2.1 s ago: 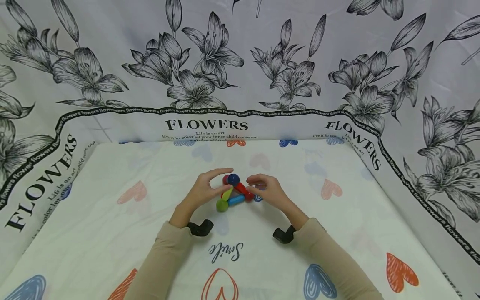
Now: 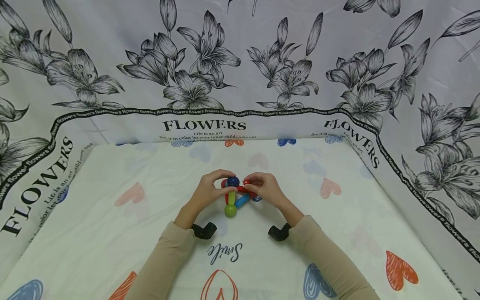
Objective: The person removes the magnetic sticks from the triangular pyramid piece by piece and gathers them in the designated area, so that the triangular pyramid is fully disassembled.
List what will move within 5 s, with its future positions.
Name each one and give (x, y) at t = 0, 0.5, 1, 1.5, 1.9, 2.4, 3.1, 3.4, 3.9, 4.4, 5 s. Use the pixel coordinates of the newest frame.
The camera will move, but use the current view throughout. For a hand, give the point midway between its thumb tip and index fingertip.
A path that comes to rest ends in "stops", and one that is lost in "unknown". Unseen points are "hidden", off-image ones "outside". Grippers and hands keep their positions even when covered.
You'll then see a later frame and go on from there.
dark blue magnetic ball: (233, 182) (229, 182) (224, 183) (220, 183) (215, 184) (211, 187) (210, 191) (209, 192) (209, 193) stops
lime green magnetic stick: (232, 197) (229, 197) (227, 197) (225, 197) (222, 198) (221, 198) (222, 200) stops
left hand: (230, 184) (227, 184) (221, 184) (217, 185) (212, 186) (207, 188) (205, 193) (205, 194) (205, 196) stops
right hand: (240, 184) (246, 184) (251, 185) (256, 187) (259, 190) (263, 192) (270, 196) (271, 197) (271, 199) (271, 198) (259, 187)

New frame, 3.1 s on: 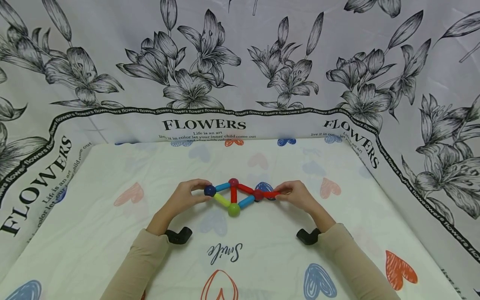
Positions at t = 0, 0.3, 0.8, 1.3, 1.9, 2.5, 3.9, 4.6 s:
right hand: (270, 196) (272, 197) (272, 198) (272, 197) (259, 187) (235, 185) (212, 191) (213, 191)

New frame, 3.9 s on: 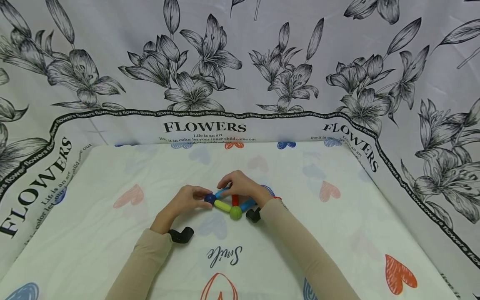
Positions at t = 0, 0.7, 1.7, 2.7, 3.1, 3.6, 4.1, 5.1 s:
dark blue magnetic ball: (210, 198) (210, 199) (210, 199) (211, 199) (211, 199) (210, 200) (209, 199) (206, 178)
left hand: (206, 200) (206, 200) (206, 200) (206, 201) (206, 201) (206, 201) (204, 200) (201, 178)
right hand: (212, 193) (213, 193) (216, 187) (211, 201) stops

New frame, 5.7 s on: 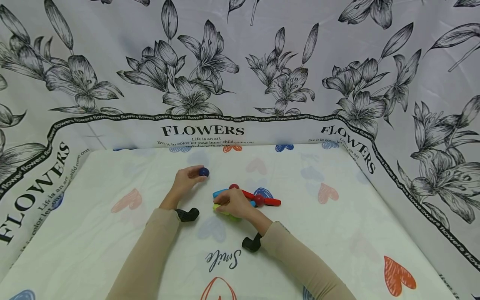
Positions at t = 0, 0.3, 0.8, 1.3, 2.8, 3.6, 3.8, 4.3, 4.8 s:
light blue magnetic stick: (221, 193) (221, 193) (221, 193) (221, 193) (221, 193) (222, 193) (222, 193) (218, 193) (210, 191)
left hand: (199, 172) (200, 171) (201, 171) (200, 171) (208, 185) (218, 194) (217, 195) (214, 194) (206, 192)
right hand: (208, 208) (209, 207) (209, 207) (210, 206) (230, 186) stops

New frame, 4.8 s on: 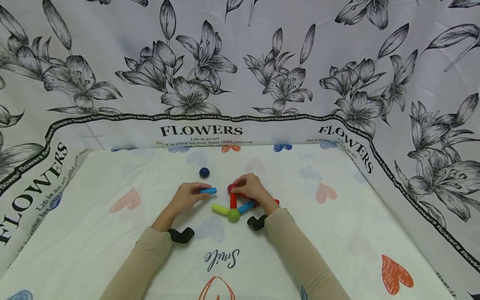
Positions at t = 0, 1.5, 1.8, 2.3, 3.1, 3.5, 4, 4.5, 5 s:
light blue magnetic stick: (209, 191) (176, 187) (173, 185) stops
left hand: (204, 192) (171, 187) (167, 186) (168, 185) (165, 184) (172, 185) (192, 195) (209, 204) (218, 211)
right hand: (227, 188) (226, 188) (227, 188) (227, 188) (228, 187) (231, 188) (231, 195) (227, 210) (226, 216)

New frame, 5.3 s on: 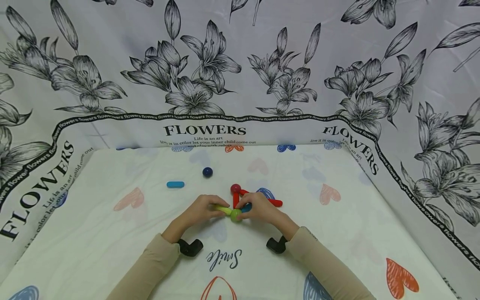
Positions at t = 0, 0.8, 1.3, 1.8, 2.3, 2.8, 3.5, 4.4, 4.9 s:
lime green magnetic stick: (223, 209) (223, 210) (223, 211) (222, 211) (211, 204) (200, 200) (185, 198) (175, 193) (174, 191)
left hand: (222, 212) (220, 213) (220, 213) (219, 214) (209, 207) (198, 203) (182, 200) (172, 194) (169, 193)

